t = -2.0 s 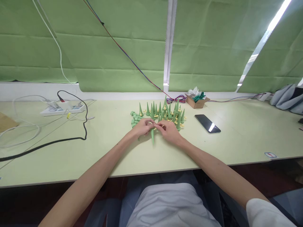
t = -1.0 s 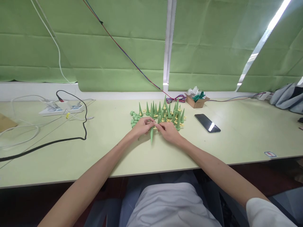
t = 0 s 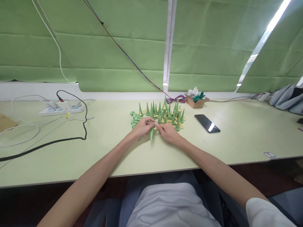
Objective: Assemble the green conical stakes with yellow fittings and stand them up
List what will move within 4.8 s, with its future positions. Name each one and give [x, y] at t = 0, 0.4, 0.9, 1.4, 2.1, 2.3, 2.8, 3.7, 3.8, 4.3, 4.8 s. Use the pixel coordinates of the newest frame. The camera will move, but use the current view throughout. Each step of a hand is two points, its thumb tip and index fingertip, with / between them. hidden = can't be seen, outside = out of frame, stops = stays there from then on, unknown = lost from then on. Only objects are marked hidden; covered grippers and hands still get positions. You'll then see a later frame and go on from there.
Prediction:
green conical stake: [151, 134] [151, 132] [153, 133] [153, 131] [156, 129] [156, 129] [156, 130] [155, 129] [155, 127] [155, 123] [154, 122]
small yellow valve fitting: [156, 125] [156, 124] [156, 123] [157, 123] [158, 123] stops
left hand: [157, 123]/[155, 125] [156, 121]/[154, 123] [158, 120]/[155, 126] [156, 117]/[155, 122] [157, 114]/[154, 123] [158, 115]/[155, 124] [159, 120]/[152, 128] [158, 122]/[154, 122] [156, 119]/[153, 121] [156, 122]/[153, 120] [153, 126]/[155, 120]
right hand: [155, 124]/[162, 134] [155, 124]/[157, 130] [157, 124]/[163, 132] [157, 123]/[161, 131] [159, 119]/[163, 128] [160, 118]/[163, 128] [159, 119]/[163, 129] [159, 118]/[163, 131] [159, 118]/[162, 130] [161, 117]/[164, 127] [160, 118]/[163, 127]

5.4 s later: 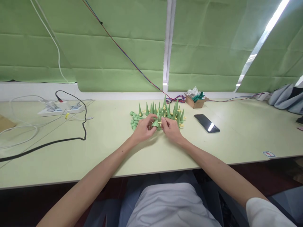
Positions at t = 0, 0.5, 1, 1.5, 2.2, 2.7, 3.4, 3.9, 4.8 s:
green conical stake: [156, 123] [157, 119] [160, 114] [159, 116] [159, 117] [159, 123] [159, 120] [158, 119] [156, 122]
left hand: [154, 128]/[157, 120] [153, 125]/[156, 116] [159, 121]/[158, 116] [159, 122]/[159, 118] [156, 117]/[154, 121] [159, 119]/[156, 129] [161, 124]/[154, 126] [158, 123]/[154, 123] [157, 115]/[155, 124]

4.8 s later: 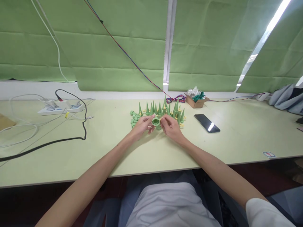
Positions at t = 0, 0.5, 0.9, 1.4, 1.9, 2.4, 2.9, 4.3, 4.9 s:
left hand: [157, 115]/[155, 124] [160, 121]/[154, 123] [160, 122]/[158, 121] [158, 116]/[157, 127] [161, 121]/[158, 128] [163, 126]/[156, 127] [162, 123]/[159, 123] [158, 117]/[157, 120] [161, 121]/[158, 121]
right hand: [161, 118]/[161, 124] [160, 118]/[166, 128] [162, 116]/[165, 127] [165, 115]/[166, 123] [164, 117]/[164, 123] [163, 116]/[167, 125] [164, 116]/[167, 126] [163, 118]/[162, 121] [163, 117]/[167, 125]

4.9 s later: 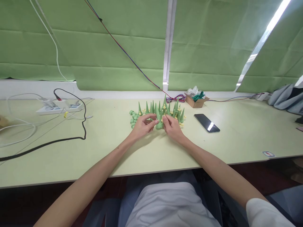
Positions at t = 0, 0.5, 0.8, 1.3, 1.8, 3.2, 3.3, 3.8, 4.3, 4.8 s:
left hand: [160, 121]/[158, 120] [161, 121]/[159, 120] [161, 119]/[158, 118] [158, 116]/[160, 130] [161, 122]/[157, 131] [161, 122]/[157, 121] [160, 121]/[157, 121] [157, 114]/[157, 125] [160, 119]/[160, 120] [160, 123]/[160, 117]

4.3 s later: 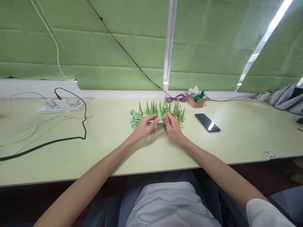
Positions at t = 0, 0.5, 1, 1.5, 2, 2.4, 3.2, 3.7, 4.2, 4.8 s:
green conical stake: [160, 118] [160, 116] [162, 119] [163, 120] [162, 122] [160, 120] [159, 124] [159, 124] [161, 121] [161, 121]
left hand: [161, 119]/[161, 119] [161, 123]/[161, 117] [160, 124]/[163, 120] [160, 124]/[163, 121] [161, 126]/[161, 125] [164, 126]/[158, 127] [161, 124]/[156, 128] [161, 123]/[161, 126] [163, 127]/[160, 129] [164, 126]/[158, 130]
right hand: [164, 116]/[165, 122] [164, 115]/[166, 125] [163, 114]/[169, 126] [162, 118]/[170, 125] [161, 120]/[170, 129] [160, 118]/[169, 129] [160, 119]/[166, 128] [161, 120]/[166, 128] [161, 118]/[169, 129] [162, 118]/[169, 127]

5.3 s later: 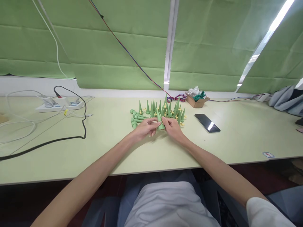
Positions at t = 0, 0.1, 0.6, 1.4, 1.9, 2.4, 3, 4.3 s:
green conical stake: [160, 122] [160, 121] [159, 120] [158, 121] [158, 120] [158, 120] [154, 125] [151, 122]
small yellow valve fitting: [162, 122] [161, 122] [161, 123] [160, 125] [159, 125] [159, 125] [156, 127] [154, 127]
left hand: [164, 123]/[161, 124] [163, 120]/[160, 121] [161, 118]/[158, 127] [160, 121]/[158, 129] [160, 121]/[158, 129] [160, 121]/[157, 130] [160, 122]/[156, 122] [143, 115]/[145, 114]
right hand: [162, 117]/[168, 126] [161, 117]/[167, 125] [156, 122]/[166, 128] [156, 125]/[164, 130] [156, 125]/[163, 130] [156, 126]/[163, 130] [154, 129]/[160, 133] [158, 127]/[162, 132]

